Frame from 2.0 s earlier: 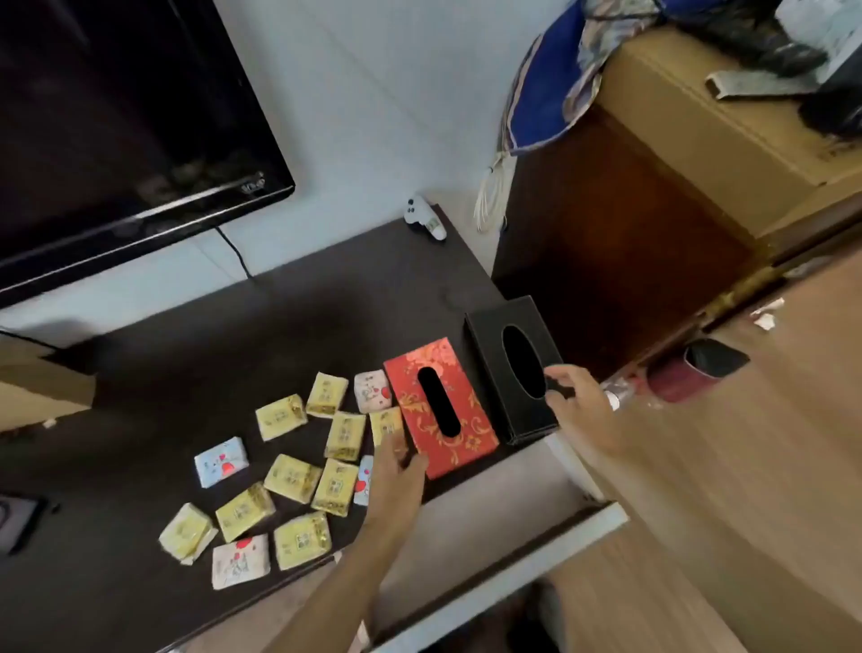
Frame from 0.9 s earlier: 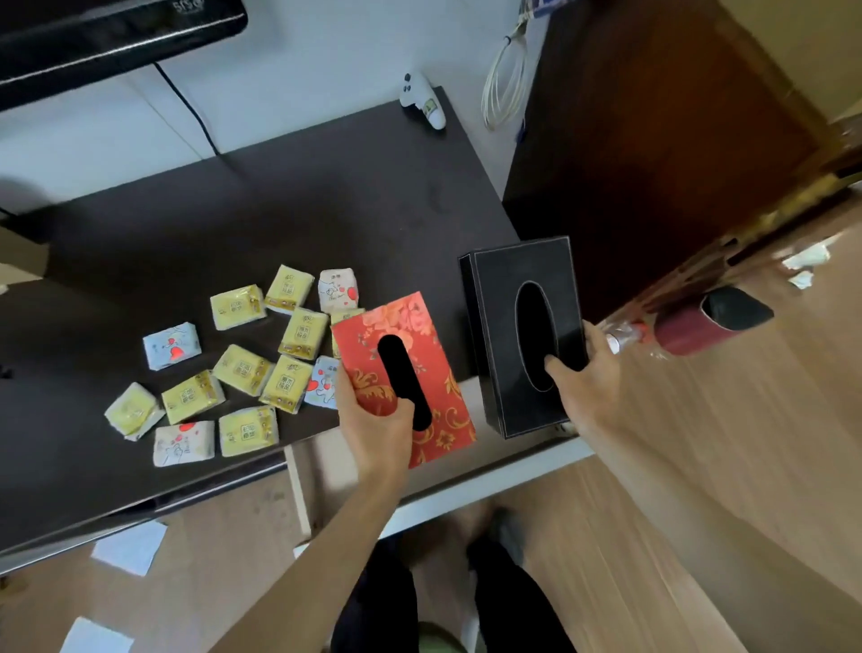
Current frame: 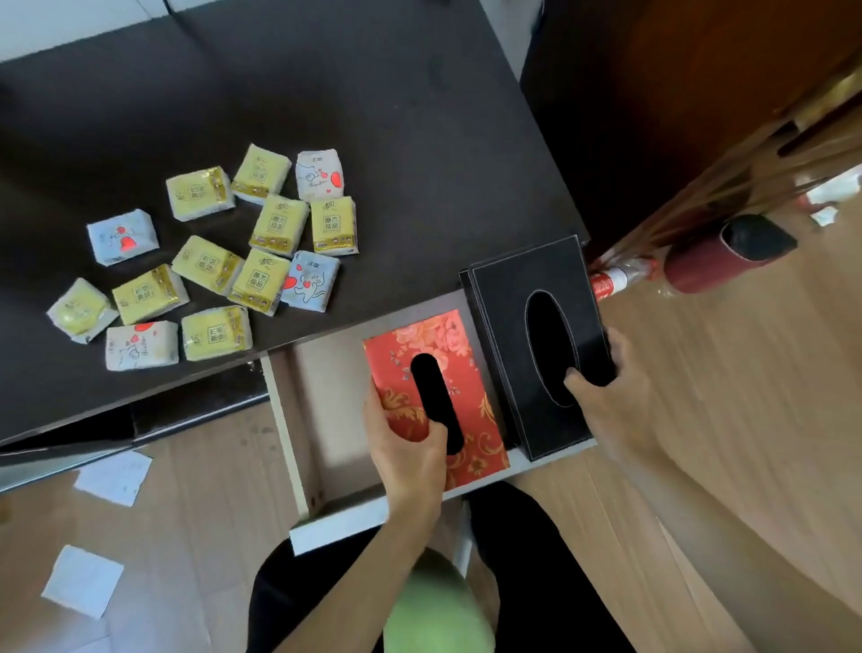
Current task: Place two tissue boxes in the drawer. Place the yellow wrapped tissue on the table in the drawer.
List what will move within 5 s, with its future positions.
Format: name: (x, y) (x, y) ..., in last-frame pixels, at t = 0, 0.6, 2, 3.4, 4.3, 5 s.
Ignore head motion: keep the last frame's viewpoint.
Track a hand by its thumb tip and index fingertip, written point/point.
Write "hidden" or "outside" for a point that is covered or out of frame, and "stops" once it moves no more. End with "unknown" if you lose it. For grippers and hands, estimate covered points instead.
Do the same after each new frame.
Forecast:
red patterned tissue box: (435, 400) (427, 401) (451, 412) (464, 437) stops
black leather tissue box: (544, 346) (511, 365) (529, 413) (487, 447) stops
yellow tissue pack: (334, 225) (334, 225) (334, 225) (334, 225) (337, 214) (437, 266)
yellow tissue pack: (260, 281) (260, 281) (260, 281) (260, 281) (273, 267) (381, 267)
left hand: (440, 411)/(386, 375) (427, 416)/(372, 378) (447, 363)/(436, 343) (315, 353)/(323, 341) (282, 296)/(270, 235) (404, 289)/(377, 254)
right hand: (567, 374)/(585, 331) (533, 386)/(547, 347) (538, 355)/(550, 309) (406, 299)/(394, 300) (318, 229)/(346, 176) (414, 285)/(425, 239)

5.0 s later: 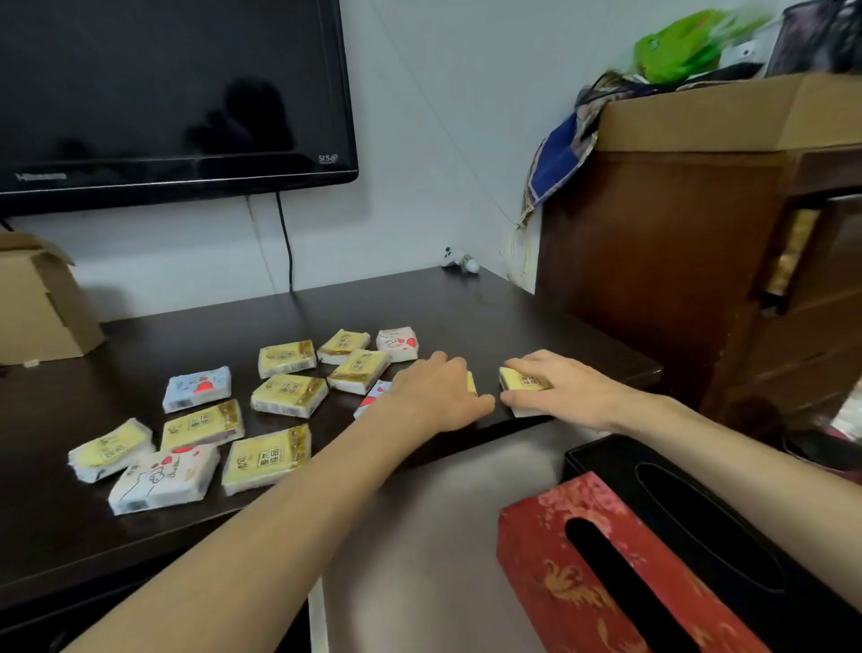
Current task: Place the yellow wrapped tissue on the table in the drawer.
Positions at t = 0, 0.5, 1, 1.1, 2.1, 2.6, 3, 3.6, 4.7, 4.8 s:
yellow tissue pack: (523, 388) (523, 445) (472, 540) (467, 557) stops
yellow tissue pack: (465, 386) (443, 481) (423, 575) (423, 580) (431, 571) stops
yellow tissue pack: (360, 370) (360, 370) (360, 370) (360, 370) (360, 370) (360, 370) (360, 370) (353, 370) (510, 616) (511, 632)
yellow tissue pack: (290, 394) (290, 394) (290, 394) (290, 394) (290, 394) (290, 394) (290, 394) (302, 392) outside outside
left hand: (495, 398)/(458, 379) (467, 531)/(429, 463) (446, 625)/(412, 539) (447, 634)/(413, 545) (439, 624)/(429, 548) (414, 539)/(401, 482) (320, 388)/(287, 377) (310, 406)/(301, 378) outside/(452, 583) outside/(459, 598)
right hand: (503, 399)/(503, 372) (524, 492)/(496, 411) (471, 599)/(450, 508) (478, 603)/(450, 500) (494, 588)/(469, 538) (443, 514)/(428, 469) (356, 368)/(361, 344) (343, 389)/(351, 351) outside/(489, 607) outside/(504, 631)

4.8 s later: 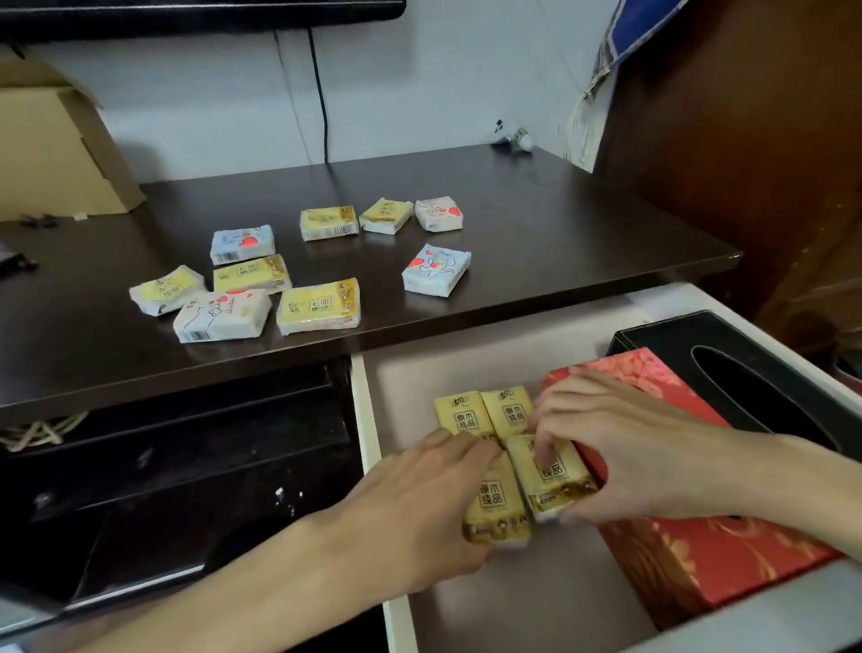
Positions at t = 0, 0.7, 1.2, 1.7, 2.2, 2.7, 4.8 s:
yellow tissue pack: (319, 306) (319, 306) (319, 306) (319, 306) (319, 306) (319, 306) (513, 555)
left hand: (506, 540)/(503, 439) (480, 503)/(477, 409) (488, 504)/(480, 424) (434, 370)/(427, 357) (185, 284)/(188, 280) (178, 301)/(176, 289) (538, 619)/(538, 471)
right hand: (554, 525)/(545, 469) (529, 476)/(501, 400) (520, 458)/(506, 407) (471, 326)/(471, 332) (293, 287)/(287, 268) (253, 284)/(255, 258) unknown

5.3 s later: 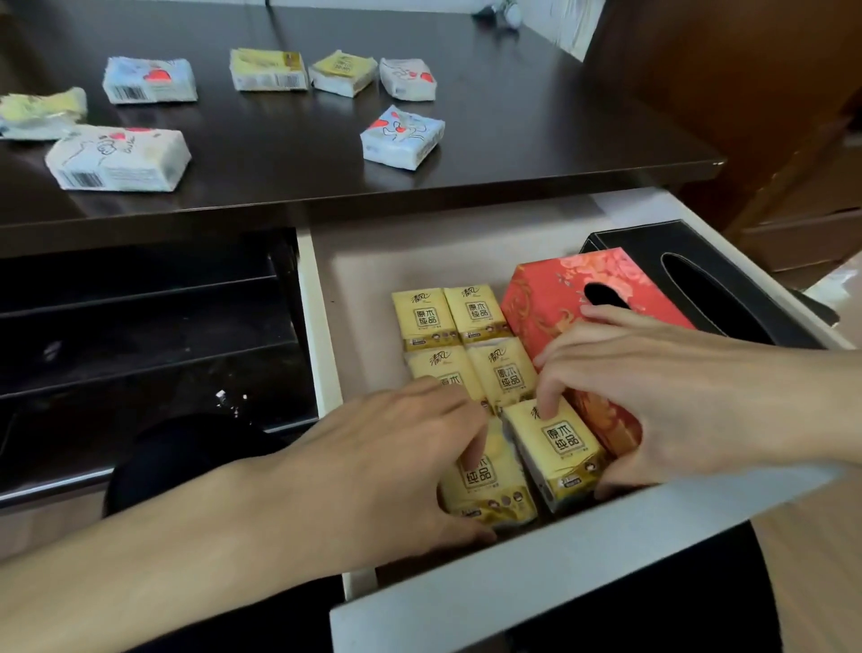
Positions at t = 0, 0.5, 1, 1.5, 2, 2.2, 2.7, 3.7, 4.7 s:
yellow tissue pack: hidden (546, 466) (543, 446) stops
yellow tissue pack: (485, 478) (477, 493) (477, 456) stops
yellow tissue pack: (268, 70) (268, 70) (268, 70) (268, 70) (268, 70) (283, 67) (283, 87) (304, 111) (426, 264)
yellow tissue pack: (343, 73) (343, 73) (343, 73) (343, 73) (343, 73) (340, 71) (343, 84) (387, 66) (483, 224)
left hand: (506, 534)/(476, 456) (486, 506)/(495, 444) (462, 478)/(470, 431) (428, 310)/(417, 301) (263, 63)/(265, 59) (260, 62)/(271, 50) (290, 107)/(272, 79) (295, 126)/(290, 102) (452, 307)/(431, 234)

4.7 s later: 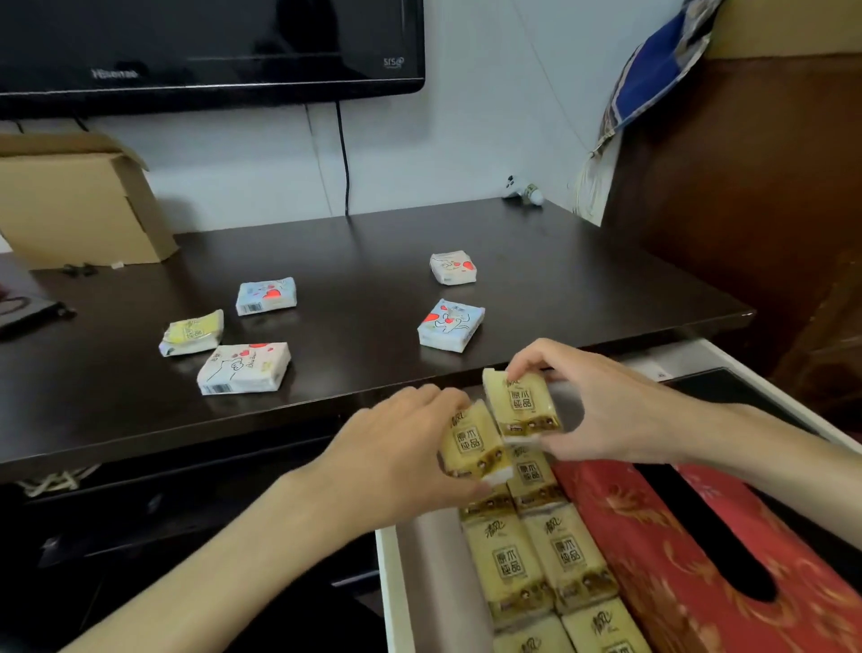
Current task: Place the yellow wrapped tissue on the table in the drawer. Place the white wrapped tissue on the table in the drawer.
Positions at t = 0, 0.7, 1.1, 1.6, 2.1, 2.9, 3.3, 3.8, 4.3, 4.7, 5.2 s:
yellow tissue pack: (474, 444) (484, 472) (477, 473) stops
yellow tissue pack: (521, 403) (534, 467) stops
blue cartoon tissue pack: (267, 295) (267, 295) (267, 295) (267, 295) (267, 295) (318, 280) (395, 303) (407, 335) (410, 345) (442, 406) (528, 577)
blue cartoon tissue pack: (451, 324) (451, 324) (451, 324) (436, 322) (384, 340) (407, 316) (456, 320) (473, 331) (468, 337) (524, 398) (584, 547)
white cartoon tissue pack: (244, 368) (244, 368) (244, 368) (250, 360) (272, 357) stops
left hand: (500, 490)/(477, 415) (501, 520)/(482, 440) (502, 480)/(480, 412) (272, 361)/(214, 327) (275, 375)/(268, 328) (292, 290)/(309, 271) (386, 323)/(374, 307) (430, 328)/(390, 322) (394, 372)/(425, 308) (465, 450)/(444, 388) (560, 627)/(530, 519)
right hand: (528, 444)/(512, 380) (543, 503)/(517, 455) (524, 414)/(518, 415) (413, 343)/(432, 300) (387, 369)/(371, 314) (403, 341)/(399, 296) (450, 345)/(449, 301) (468, 354)/(462, 312) (471, 364)/(450, 302) (528, 440)/(507, 375) (587, 587)/(535, 491)

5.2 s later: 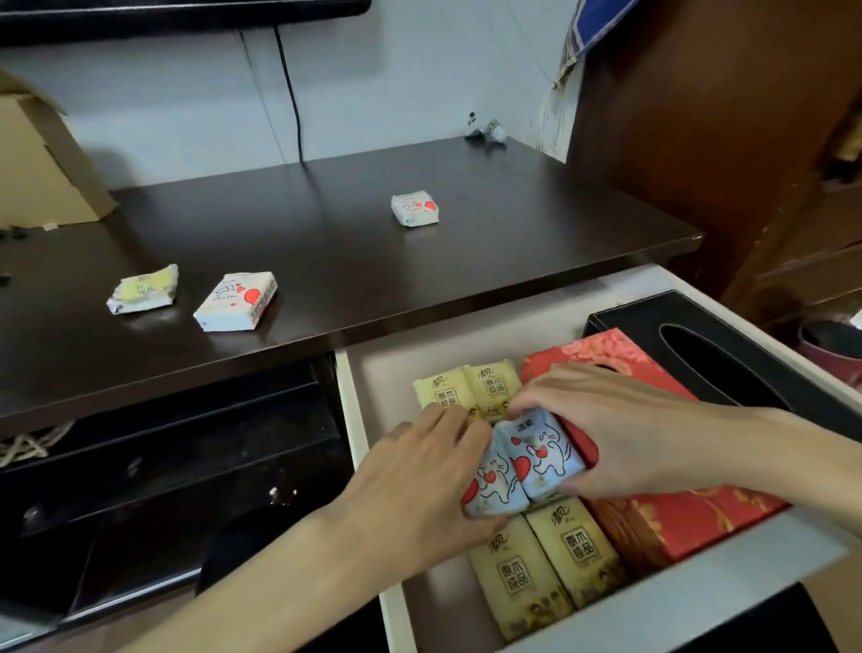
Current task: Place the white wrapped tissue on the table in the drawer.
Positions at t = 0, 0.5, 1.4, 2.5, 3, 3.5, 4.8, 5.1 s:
white cartoon tissue pack: (236, 300) (236, 300) (236, 300) (260, 304) (364, 374) (525, 545) (528, 592) hidden
white cartoon tissue pack: (415, 207) (415, 207) (415, 207) (356, 276) (454, 353) (596, 514) (600, 563) hidden
left hand: (521, 518)/(494, 434) (516, 515)/(491, 438) (267, 267)/(261, 255) (275, 325)/(264, 279) (396, 414)/(373, 340) (564, 615)/(531, 479) (263, 339)/(264, 338) (146, 308)/(131, 267)
right hand: (545, 486)/(499, 411) (534, 490)/(499, 434) (408, 226)/(400, 222) (358, 305)/(342, 264) (466, 393)/(427, 320) (603, 547)/(557, 473) (379, 300)/(365, 310) (289, 284)/(276, 269)

